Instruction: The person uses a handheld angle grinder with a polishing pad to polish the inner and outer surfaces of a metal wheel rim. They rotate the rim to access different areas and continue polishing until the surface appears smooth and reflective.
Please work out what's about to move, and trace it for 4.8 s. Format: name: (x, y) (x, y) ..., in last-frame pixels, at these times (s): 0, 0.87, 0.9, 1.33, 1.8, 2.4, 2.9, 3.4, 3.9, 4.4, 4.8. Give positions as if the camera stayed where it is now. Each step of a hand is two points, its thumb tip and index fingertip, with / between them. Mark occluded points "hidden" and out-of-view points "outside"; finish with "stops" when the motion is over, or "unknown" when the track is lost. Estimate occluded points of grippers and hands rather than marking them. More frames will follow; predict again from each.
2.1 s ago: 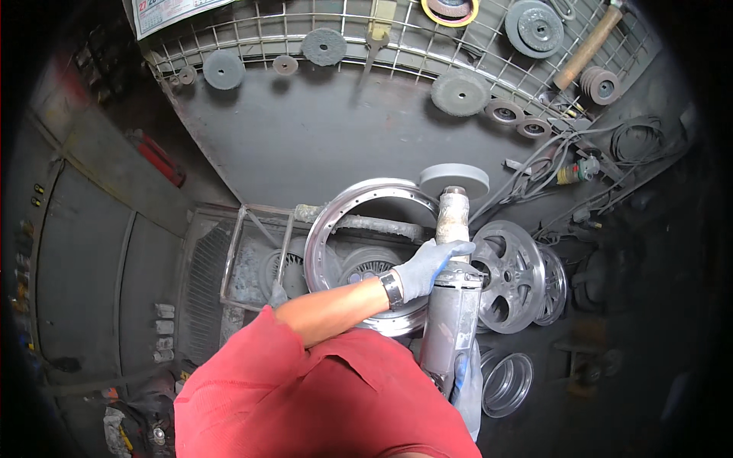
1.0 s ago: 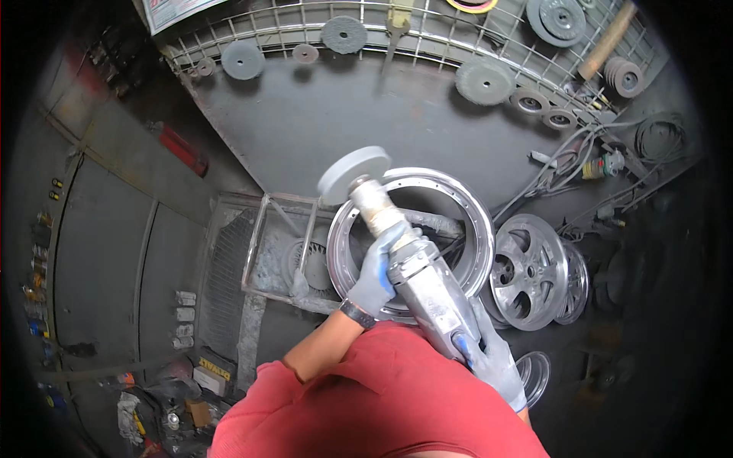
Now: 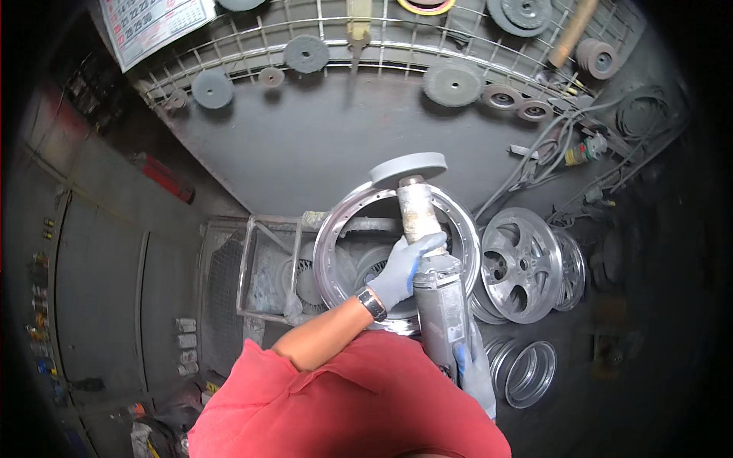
silver grinder with grey polishing wheel: (436, 278) (449, 292) (449, 293) (419, 281) (380, 313) (331, 350) (379, 304) (480, 320) (473, 292) (428, 264) (405, 271)
left hand: (439, 238)/(439, 234) (458, 251)/(451, 235) (463, 253)/(456, 236) (411, 243)/(407, 238) (340, 286)/(361, 283) (271, 328)/(300, 315) (356, 257)/(373, 257) (500, 285)/(500, 285) (487, 245)/(487, 248) (415, 217)/(425, 217) (385, 236)/(401, 234)
right hand: (458, 342)/(466, 316) (456, 335)/(456, 316) (456, 337)/(456, 317) (454, 327)/(453, 308) (458, 334)/(451, 303) (457, 222)/(466, 228) (431, 354)/(424, 334) (474, 391)/(467, 372) (471, 373)/(478, 344) (450, 356)/(464, 308) (450, 357)/(465, 302)

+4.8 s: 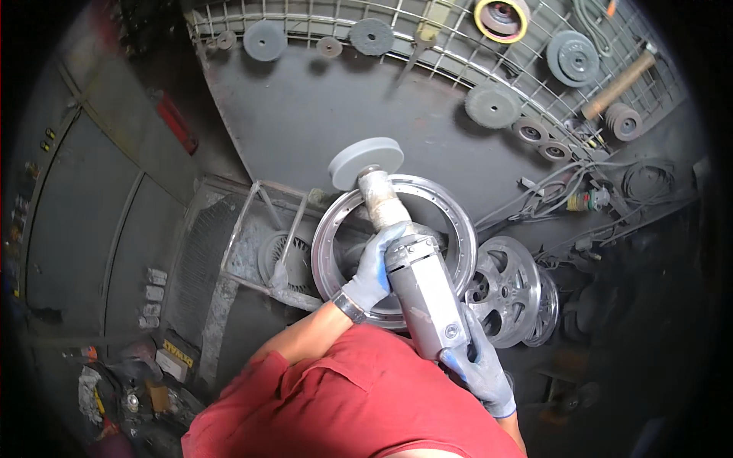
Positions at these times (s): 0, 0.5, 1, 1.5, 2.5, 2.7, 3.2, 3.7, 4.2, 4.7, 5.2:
silver grinder with grey polishing wheel: (412, 263) (477, 300) (449, 273) (411, 270) (434, 297) (424, 288) (407, 281) (437, 313) (429, 300) (405, 274) (483, 294)
left hand: (399, 226)/(414, 228) (492, 268)/(490, 269) (450, 233)/(457, 235) (405, 236)/(412, 236) (454, 261)/(453, 245) (436, 252)/(433, 239) (404, 250)/(405, 243) (463, 278)/(462, 263) (452, 263)/(449, 246) (403, 240)/(401, 234) (493, 261)/(491, 261)
right hand: (442, 353)/(461, 305) (471, 373)/(473, 349) (447, 357)/(463, 321) (427, 351)/(441, 323) (434, 345)/(441, 326) (430, 340)/(435, 324) (430, 335)/(435, 311) (437, 345)/(436, 328) (430, 342)/(430, 325) (429, 341)/(429, 323) (481, 382)/(481, 354)

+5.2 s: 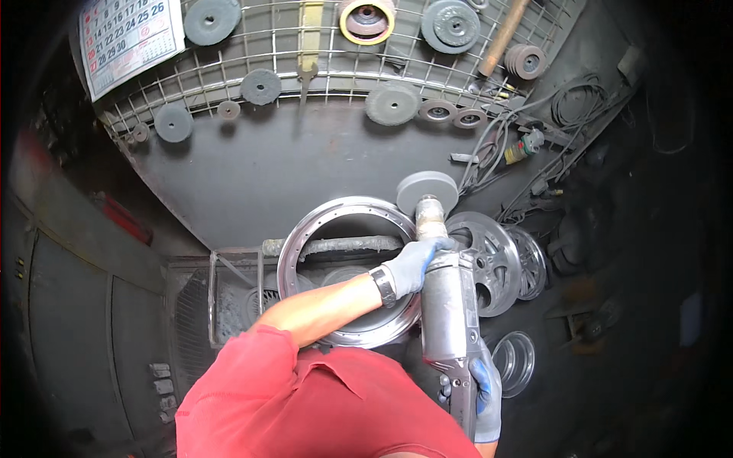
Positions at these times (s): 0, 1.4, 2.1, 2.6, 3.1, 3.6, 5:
silver grinder with grey polishing wheel: (449, 281) (357, 293) (422, 315) (377, 296) (407, 307) (408, 303) (307, 369)
left hand: (449, 246)/(448, 247) (323, 269)/(337, 261) (437, 281)/(434, 270) (370, 264)/(365, 255) (415, 269)/(407, 255) (416, 262)/(404, 248) (241, 351)/(269, 333)
right hand: (475, 360)/(468, 334) (438, 343)/(428, 303) (423, 360)/(429, 340) (406, 345)/(408, 321) (422, 341)/(416, 327) (423, 337)/(415, 322) (420, 281)/(423, 278)

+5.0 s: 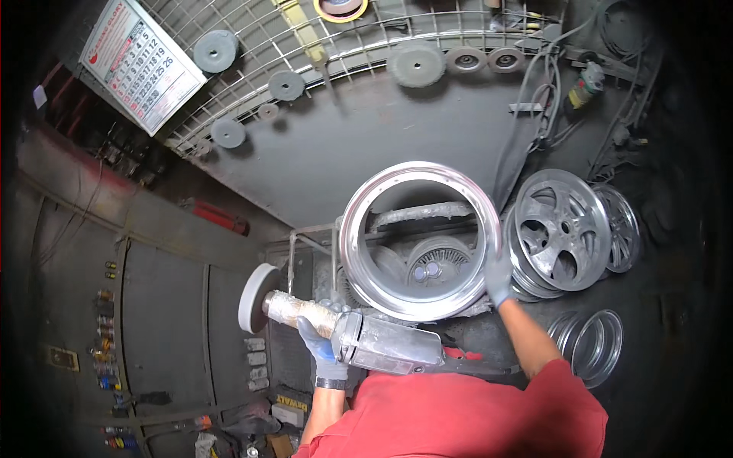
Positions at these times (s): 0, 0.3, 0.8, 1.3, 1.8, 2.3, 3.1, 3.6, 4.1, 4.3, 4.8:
silver grinder with grey polishing wheel: (357, 339) (383, 302) (497, 311) (514, 299) (467, 229) (414, 241) (497, 283) (435, 258) (440, 257) (462, 261) (415, 264)
left hand: (294, 320)/(324, 304) (333, 259)/(364, 259) (520, 269)/(520, 270) (538, 261)/(538, 268) (470, 177)/(476, 182) (386, 215)/(398, 211) (511, 237)/(513, 234) (417, 221)/(416, 215) (422, 223)/(418, 217) (454, 210)/(447, 202) (388, 238)/(397, 237)
right hand: (489, 248)/(494, 244) (443, 351)/(443, 322) (483, 392)/(492, 366) (500, 383)/(498, 363) (473, 322)/(493, 287) (471, 319)/(476, 264) (479, 362)/(505, 328) (466, 330)/(478, 281) (477, 307)/(481, 273) (482, 307)/(488, 278) (474, 309)/(478, 273)

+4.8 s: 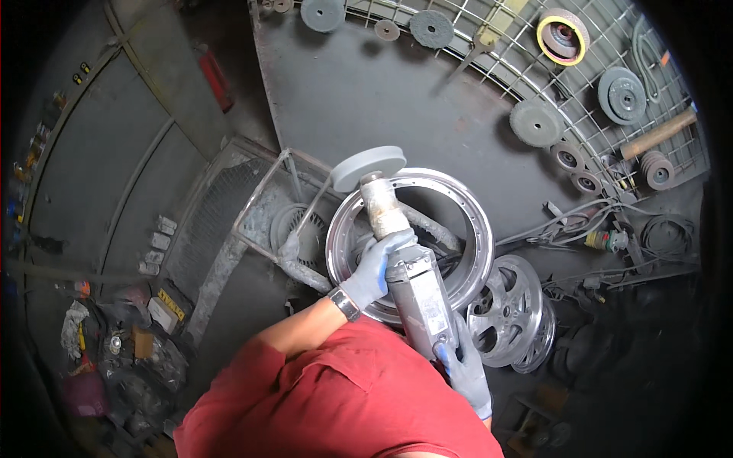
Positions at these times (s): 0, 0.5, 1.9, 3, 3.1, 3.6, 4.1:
silver grinder with grey polishing wheel: (411, 273) (466, 304) (384, 286) (463, 277) (468, 293) (445, 280) (386, 299)
left hand: (403, 232)/(409, 235) (494, 271)/(491, 266) (359, 251)/(381, 251) (478, 234)/(475, 238) (492, 261)/(489, 259) (457, 239)/(453, 234) (357, 259)/(377, 263)
right hand: (442, 345)/(455, 314) (454, 370)/(463, 346) (449, 350)/(460, 313) (464, 367)/(474, 339) (459, 378)/(462, 352) (451, 354)/(461, 326) (449, 344)/(452, 312)

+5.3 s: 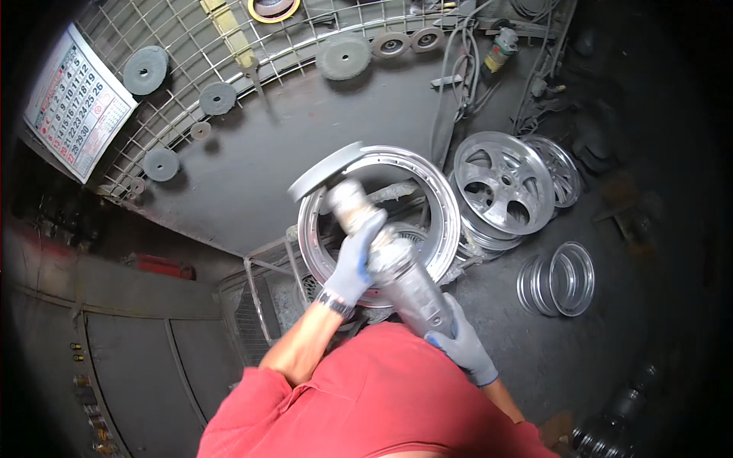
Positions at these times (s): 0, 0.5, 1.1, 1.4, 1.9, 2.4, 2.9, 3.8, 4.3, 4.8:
silver grinder with grey polishing wheel: (393, 263) (484, 283) (468, 232) (424, 206) (367, 260) (420, 222) (465, 276) (398, 270) (349, 328) (268, 324)
left hand: (375, 217)/(381, 221) (499, 248)/(499, 245) (473, 189)/(476, 192) (411, 164)/(415, 166) (334, 252)/(344, 237) (405, 193)/(403, 185) (480, 237)/(476, 229) (367, 261)/(371, 257) (289, 341)/(308, 315) (219, 305)/(242, 295)
right hand: (432, 333)/(447, 294) (496, 350)/(469, 348) (501, 300)/(480, 299) (467, 280)/(467, 252) (456, 300)/(447, 248) (462, 293)/(462, 258) (460, 322)/(470, 298) (469, 272)/(456, 242) (486, 317)/(444, 291) (366, 365)/(356, 338)

